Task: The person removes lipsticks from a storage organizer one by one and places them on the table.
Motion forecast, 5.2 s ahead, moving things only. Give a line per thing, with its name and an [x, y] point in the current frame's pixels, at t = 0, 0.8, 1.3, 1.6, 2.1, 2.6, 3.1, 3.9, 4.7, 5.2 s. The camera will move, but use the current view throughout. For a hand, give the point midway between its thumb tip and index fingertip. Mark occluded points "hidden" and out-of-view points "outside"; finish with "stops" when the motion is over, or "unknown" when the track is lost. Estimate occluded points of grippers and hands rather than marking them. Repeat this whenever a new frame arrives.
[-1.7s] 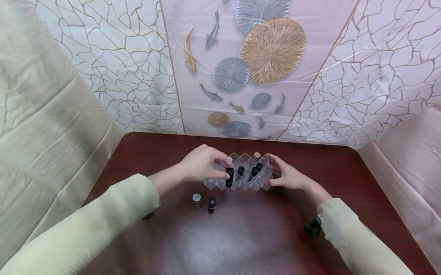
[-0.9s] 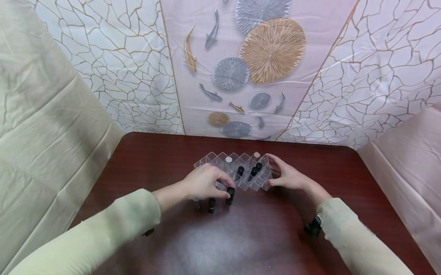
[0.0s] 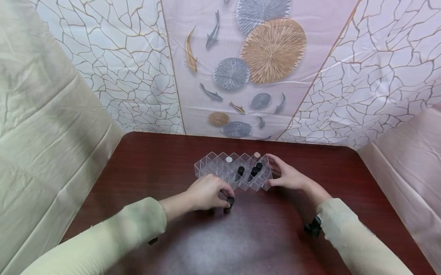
left hand: [236, 201] [234, 202] [236, 201] [235, 193] [235, 176] [235, 163] [235, 151] [235, 153] [235, 159] [235, 160]

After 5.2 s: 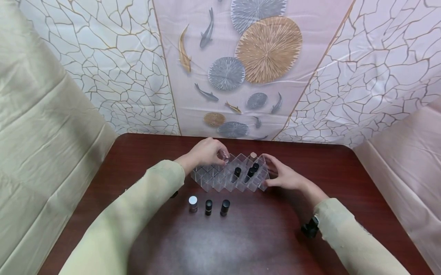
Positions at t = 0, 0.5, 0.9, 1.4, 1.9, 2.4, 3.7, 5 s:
silver-capped peach lipstick: [225, 163] [225, 162] [225, 159] [226, 154] [227, 154] [233, 165] [243, 206] [240, 211]
left hand: [231, 161] [232, 160] [233, 157] [233, 149] [234, 147] [240, 159] [251, 201] [248, 207]

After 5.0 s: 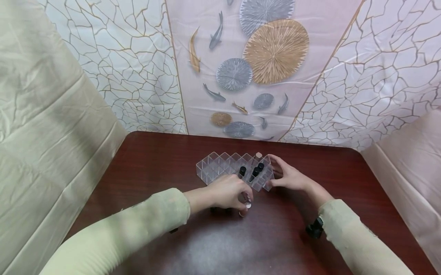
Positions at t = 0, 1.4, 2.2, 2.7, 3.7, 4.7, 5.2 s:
left hand: [253, 205] [234, 174] [218, 166] [210, 165] stops

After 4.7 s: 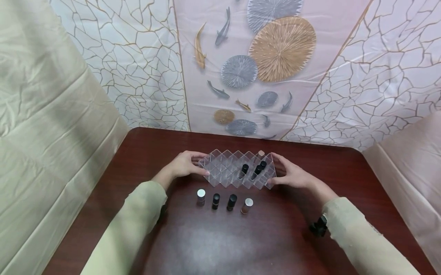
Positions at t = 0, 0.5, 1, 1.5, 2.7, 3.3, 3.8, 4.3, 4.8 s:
black lipstick with gold band: [244, 171] [244, 171] [244, 171] [244, 171] [244, 171] [244, 170] [246, 166] [250, 161] [259, 165]
right hand: [274, 165] [278, 155] [268, 148] [256, 154] [248, 166] [248, 165] [251, 159] [256, 152] [264, 157]

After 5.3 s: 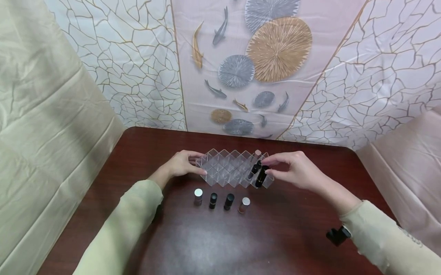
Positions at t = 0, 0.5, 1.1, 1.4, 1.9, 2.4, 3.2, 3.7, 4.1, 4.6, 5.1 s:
black lipstick with gold band: [262, 176] [262, 191] [260, 202] stops
right hand: [269, 168] [268, 184] [266, 195] [265, 198] [265, 199] [265, 195] [267, 170] [264, 156] [262, 150] stops

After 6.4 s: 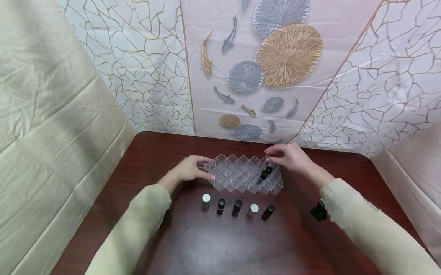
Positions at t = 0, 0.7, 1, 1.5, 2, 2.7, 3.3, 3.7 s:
slim rose-gold lipstick: [266, 160] [270, 155] [274, 154] [281, 162] [285, 179] [287, 201] [284, 213] [284, 215]
right hand: [270, 155] [276, 148] [281, 146] [287, 154] [291, 172] [293, 196] [290, 205] [291, 209]

